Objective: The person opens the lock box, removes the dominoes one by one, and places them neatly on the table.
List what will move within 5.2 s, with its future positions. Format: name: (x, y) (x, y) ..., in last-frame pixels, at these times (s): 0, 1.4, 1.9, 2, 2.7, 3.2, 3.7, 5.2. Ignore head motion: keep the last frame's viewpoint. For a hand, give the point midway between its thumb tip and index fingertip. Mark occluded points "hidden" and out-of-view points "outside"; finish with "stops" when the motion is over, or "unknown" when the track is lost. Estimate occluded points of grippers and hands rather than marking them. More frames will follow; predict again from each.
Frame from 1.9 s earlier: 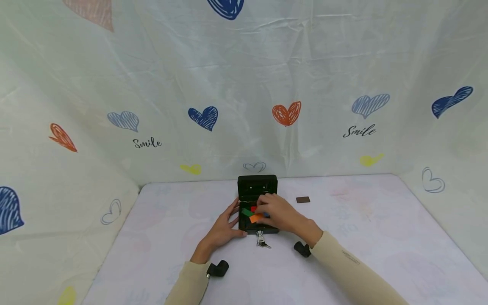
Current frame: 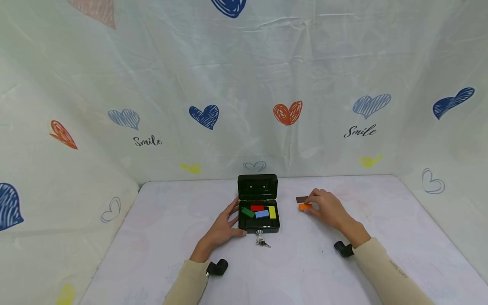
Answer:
light blue domino: (262, 213) (262, 213) (262, 213) (262, 213) (262, 213) (261, 215) (261, 215) (273, 210)
right hand: (305, 210) (303, 210) (288, 210) (284, 212) (260, 219) (257, 219) (258, 219) (270, 214)

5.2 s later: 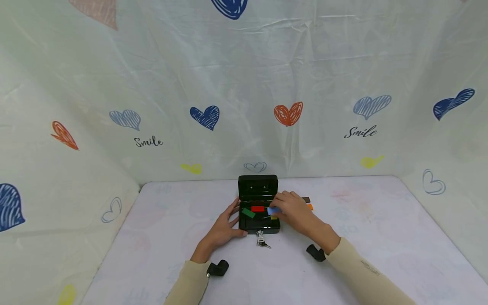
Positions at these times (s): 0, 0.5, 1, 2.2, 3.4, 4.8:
light blue domino: (274, 211) (293, 210) (305, 213) stops
right hand: (270, 215) (290, 214) (302, 217) (300, 217) (250, 216) (242, 214)

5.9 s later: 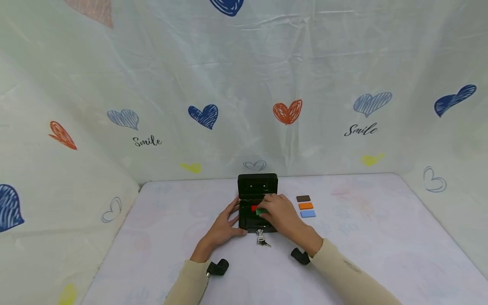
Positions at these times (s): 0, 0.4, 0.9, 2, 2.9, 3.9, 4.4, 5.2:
green domino: (262, 212) (274, 210) (291, 210) (310, 221) stops
right hand: (257, 215) (269, 214) (286, 214) (306, 226) (307, 225) (271, 213) (257, 212) (254, 214)

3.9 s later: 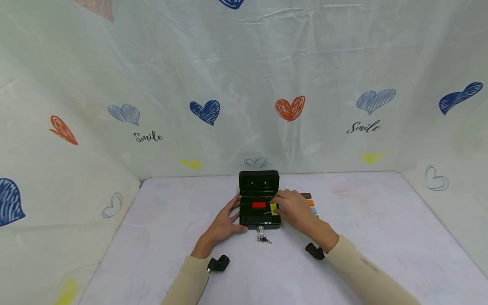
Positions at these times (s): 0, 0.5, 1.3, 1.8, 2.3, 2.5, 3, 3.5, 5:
red domino: (258, 205) (258, 205) (256, 206) (257, 210) (258, 212) (258, 212) (267, 211) (286, 213) (314, 227)
right hand: (272, 210) (258, 209) (255, 211) (253, 213) (254, 215) (253, 215) (263, 215) (282, 217) (311, 232)

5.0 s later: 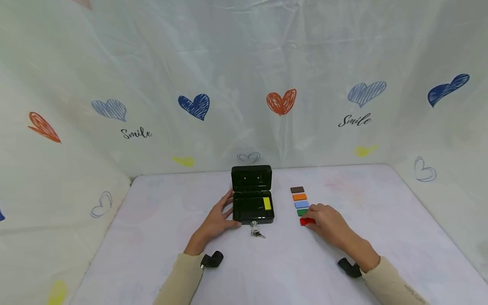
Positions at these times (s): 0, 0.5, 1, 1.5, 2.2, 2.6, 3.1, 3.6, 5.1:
yellow domino: (267, 203) (267, 203) (267, 203) (267, 203) (267, 203) (263, 204) (258, 205) (254, 206) (259, 205)
right hand: (304, 226) (304, 225) (303, 224) (300, 222) (268, 212) (261, 209) (261, 212) (252, 211) (256, 209)

